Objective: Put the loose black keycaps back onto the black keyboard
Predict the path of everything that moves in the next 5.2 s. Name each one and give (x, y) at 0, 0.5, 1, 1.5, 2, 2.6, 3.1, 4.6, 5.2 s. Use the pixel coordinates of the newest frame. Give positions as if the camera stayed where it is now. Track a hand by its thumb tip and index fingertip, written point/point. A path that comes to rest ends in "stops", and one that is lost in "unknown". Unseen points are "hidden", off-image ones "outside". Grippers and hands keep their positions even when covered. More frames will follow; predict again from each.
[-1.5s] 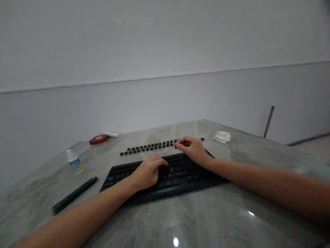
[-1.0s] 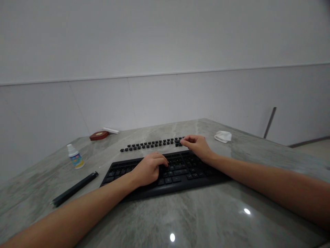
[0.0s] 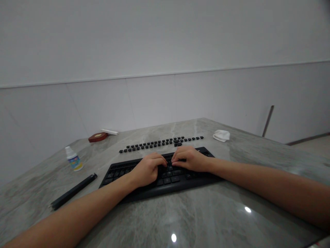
small black keycap: (176, 145) (176, 145) (176, 145) (164, 155) (162, 159) (162, 155) (163, 156) (168, 161) (168, 162)
left hand: (154, 167)/(168, 169) (154, 169)/(168, 169) (155, 169)/(168, 169) (155, 164)/(163, 164) (158, 162)/(163, 163) (161, 160)/(162, 155) (162, 160)/(166, 154) (162, 165)/(165, 162) (165, 165)/(165, 165)
right hand: (173, 165)/(174, 166) (179, 140)/(177, 139) (177, 147)/(174, 147) (168, 155)/(165, 155) (165, 161)/(164, 161) (162, 152)/(167, 162) (164, 155)/(166, 163) (176, 164)/(170, 162) (176, 164)/(169, 163)

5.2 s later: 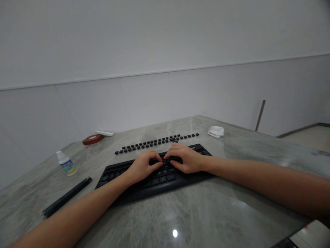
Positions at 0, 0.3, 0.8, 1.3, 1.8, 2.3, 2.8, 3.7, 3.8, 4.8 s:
small black keycap: (164, 161) (164, 162) (167, 161) (162, 157) (162, 157) (157, 152) (166, 161) (166, 162) (166, 162) hidden
left hand: (162, 164)/(162, 164) (162, 164)/(163, 165) (163, 164)/(167, 163) (160, 159)/(163, 157) (161, 159)/(163, 157) (157, 155)/(157, 151) (163, 163)/(165, 163) (164, 164)/(166, 166) (165, 162)/(165, 167) (154, 165)/(169, 160)
right hand: (173, 162)/(165, 162) (173, 163)/(167, 163) (172, 162)/(170, 165) (180, 155)/(166, 152) (179, 150)/(170, 140) (171, 167)/(162, 164) (172, 160)/(167, 163) (172, 163)/(166, 168) (172, 163)/(166, 167) (172, 164)/(162, 164)

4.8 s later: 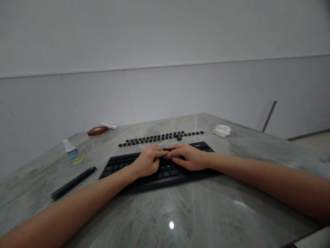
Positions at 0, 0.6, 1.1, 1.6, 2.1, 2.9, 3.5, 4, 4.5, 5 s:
wide black keycap: (179, 138) (179, 138) (179, 138) (179, 138) (179, 138) (181, 141) (174, 153) (176, 154) stops
right hand: (174, 160)/(165, 159) (172, 158)/(164, 162) (180, 148)/(174, 150) (186, 138)/(183, 137) (181, 142)/(179, 145) (184, 141)/(179, 142) (180, 157)/(173, 154) (181, 157)/(178, 160) stops

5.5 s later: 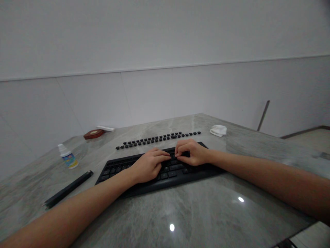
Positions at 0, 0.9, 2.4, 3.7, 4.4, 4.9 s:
right hand: (180, 157)/(179, 161) (180, 159)/(180, 162) (180, 158)/(177, 161) (180, 157)/(178, 160) (188, 154)/(179, 152) (188, 156)/(175, 154)

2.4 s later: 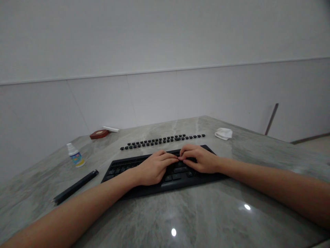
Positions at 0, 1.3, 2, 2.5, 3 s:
right hand: (184, 161)/(181, 163) (184, 160)/(182, 162) (191, 157)/(182, 154) (192, 159)/(178, 156) (192, 159)/(176, 156)

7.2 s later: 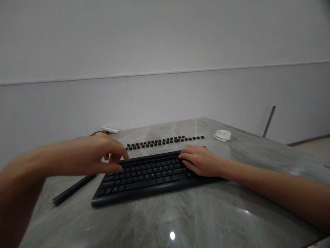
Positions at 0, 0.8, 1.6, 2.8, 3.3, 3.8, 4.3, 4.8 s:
black keyboard: (163, 173) (163, 173) (164, 173) (171, 170) stops
small black keycap: (122, 149) (122, 149) (122, 149) (122, 149) (122, 150) (119, 152) (117, 155) (119, 163)
right hand: (184, 163)/(180, 162) (182, 192)/(172, 166) (185, 190)/(172, 161) (193, 185)/(178, 162) stops

